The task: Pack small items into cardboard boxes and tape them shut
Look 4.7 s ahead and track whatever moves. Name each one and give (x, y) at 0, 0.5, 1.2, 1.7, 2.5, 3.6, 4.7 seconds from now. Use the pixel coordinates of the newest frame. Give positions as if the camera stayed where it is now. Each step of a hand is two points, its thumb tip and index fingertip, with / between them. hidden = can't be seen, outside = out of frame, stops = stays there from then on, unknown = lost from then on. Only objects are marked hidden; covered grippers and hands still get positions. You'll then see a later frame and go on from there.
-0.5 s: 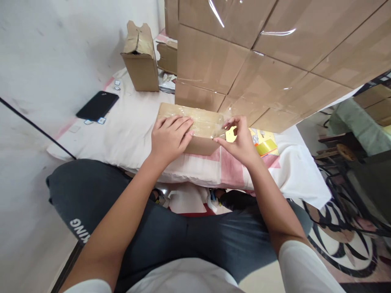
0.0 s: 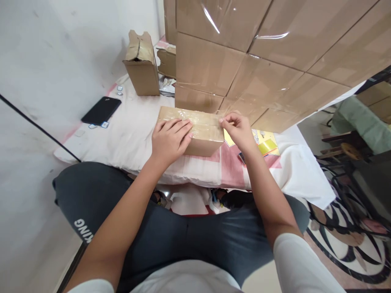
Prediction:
small taped cardboard box: (192, 131) (192, 131) (192, 142) (258, 174) (324, 134) hidden hidden
small cardboard box with loose flaps: (142, 66) (142, 66) (142, 66) (142, 66) (142, 66) (136, 53) (126, 79)
left hand: (190, 134)/(196, 125) (190, 134)/(196, 125) (183, 137)/(180, 125) (256, 172)/(248, 168) (258, 174)/(256, 178) (122, 66)/(127, 58) (95, 92)/(103, 84)
right hand: (219, 120)/(223, 126) (215, 121)/(228, 126) (219, 132)/(224, 142) (308, 218)/(292, 201) (366, 134)/(362, 136) (157, 90)/(162, 87) (160, 71)/(158, 73)

